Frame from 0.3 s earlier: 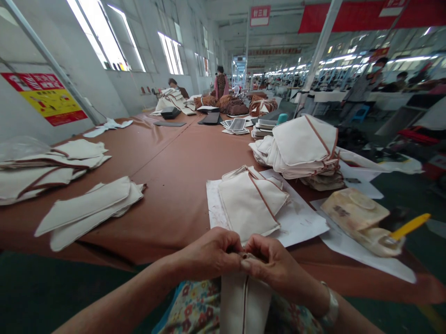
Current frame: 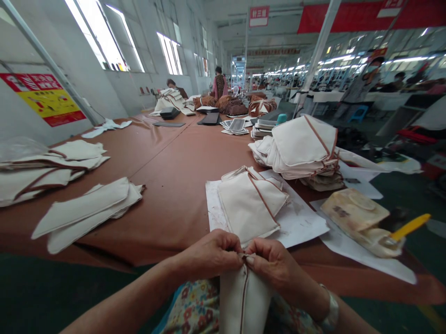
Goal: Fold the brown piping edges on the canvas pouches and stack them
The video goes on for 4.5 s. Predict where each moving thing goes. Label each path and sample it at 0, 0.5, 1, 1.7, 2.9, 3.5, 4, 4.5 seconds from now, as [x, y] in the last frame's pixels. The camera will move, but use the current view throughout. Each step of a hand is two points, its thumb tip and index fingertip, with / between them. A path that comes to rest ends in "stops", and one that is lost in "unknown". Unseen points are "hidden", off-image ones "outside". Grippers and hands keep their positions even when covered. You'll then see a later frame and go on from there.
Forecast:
cream canvas pouch with brown piping: [245, 297] [243, 303] [240, 312] [249, 308] [251, 307] [251, 312] [252, 311] [250, 303]
left hand: [241, 265]/[239, 268] [244, 271]/[240, 278] [255, 271]/[240, 284] [257, 269]/[243, 281] [231, 269]/[241, 269] [238, 268]/[238, 277] [240, 267]/[242, 275] [255, 262]/[246, 275]
right hand: [243, 258]/[249, 267] [253, 271]/[246, 275] [262, 287]/[250, 272] [256, 272]/[269, 288] [256, 273]/[262, 283] [245, 277]/[244, 284] [248, 280]/[252, 292] [258, 267]/[261, 276]

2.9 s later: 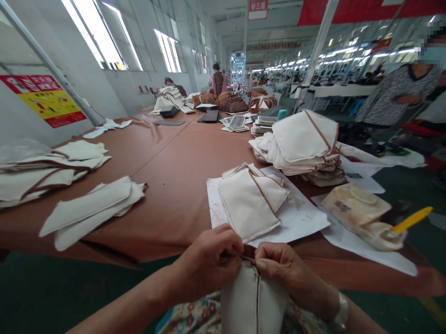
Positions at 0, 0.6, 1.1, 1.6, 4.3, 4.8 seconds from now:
yellow-handled glue brush: [408, 223] [408, 223] [408, 223] [408, 223] outside [428, 255]
left hand: [232, 262]/[242, 262] [239, 262]/[239, 270] [241, 260]/[243, 268] [255, 256]/[247, 268] unknown
right hand: [256, 266]/[262, 275] [245, 270]/[245, 277] [249, 273]/[253, 285] [258, 261]/[262, 270] outside [433, 257]/[420, 252]

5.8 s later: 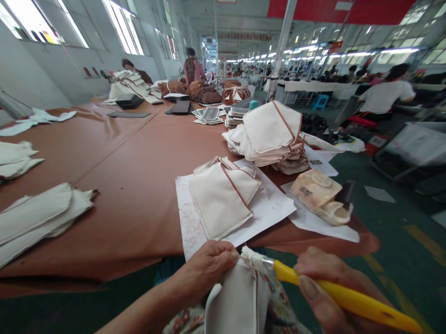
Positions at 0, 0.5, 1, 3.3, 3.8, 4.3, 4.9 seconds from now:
cream canvas pouch with brown piping: [237, 297] [234, 300] [229, 298] [119, 168] stops
yellow-handled glue brush: [328, 290] [313, 301] [341, 310] [408, 213] [348, 197] [344, 203] [344, 203]
cream canvas pouch with brown piping: [218, 200] [218, 200] [218, 200] [218, 200] [218, 198] [217, 198] [178, 215]
left hand: [242, 255]/[231, 271] [239, 257]/[233, 270] [233, 258]/[232, 270] unknown
right hand: [303, 277]/[298, 279] [299, 290]/[294, 294] [317, 293]/[309, 292] [397, 206]/[390, 210] [341, 197]/[347, 208] [341, 215]/[344, 206] [220, 190]/[213, 176]

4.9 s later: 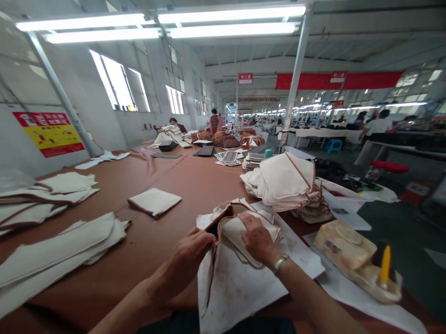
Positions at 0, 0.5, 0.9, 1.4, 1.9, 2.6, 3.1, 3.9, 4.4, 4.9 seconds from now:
cream canvas pouch with brown piping: [210, 255] [127, 318] outside outside outside outside outside outside outside outside
left hand: [212, 245]/[217, 250] [181, 285]/[175, 298] [232, 305]/[231, 324] [243, 318]/outside [240, 331]/outside outside [232, 333]/outside [233, 320]/outside outside outside
right hand: [245, 233]/[239, 219] [227, 242]/[223, 232] [238, 322]/[238, 314] [242, 312]/[244, 328] [239, 328]/outside [242, 333]/[230, 327] [245, 317]/[241, 322] [238, 322]/[242, 330] outside [261, 332]/outside

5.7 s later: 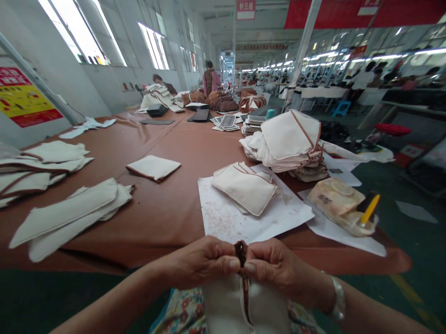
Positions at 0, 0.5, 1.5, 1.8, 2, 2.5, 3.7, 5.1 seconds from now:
cream canvas pouch with brown piping: [245, 299] [248, 287] [247, 292] [249, 286] [241, 290] [239, 296] [246, 310] [238, 297]
left hand: [246, 263]/[231, 281] [251, 264]/[249, 278] [259, 273]/[248, 286] [250, 275]/[240, 289] [244, 269]/[240, 283] [228, 269]/[240, 269] [235, 272]/[238, 279] [245, 267]/[227, 284]
right hand: [247, 271]/[260, 280] [275, 240]/[268, 234] [262, 267]/[258, 281] [289, 226]/[288, 236] [264, 266]/[253, 251] [242, 271]/[249, 273] [240, 282]/[238, 285] [254, 277]/[241, 275]

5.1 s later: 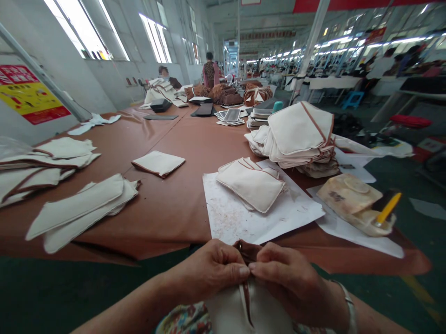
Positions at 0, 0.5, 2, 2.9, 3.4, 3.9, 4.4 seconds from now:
cream canvas pouch with brown piping: [247, 302] [256, 298] [227, 285] [266, 289] [270, 289] [271, 288] [273, 292]
left hand: [255, 270]/[235, 286] [257, 275]/[242, 291] [206, 280]/[193, 271] [271, 281]/[266, 262] [270, 264]/[270, 269] [273, 265]/[272, 266] [269, 258]/[269, 266]
right hand: [264, 280]/[251, 278] [262, 279]/[267, 282] [267, 252]/[264, 245] [268, 250]/[272, 263] [271, 249]/[275, 264] [270, 248]/[273, 263] [268, 258]/[279, 260]

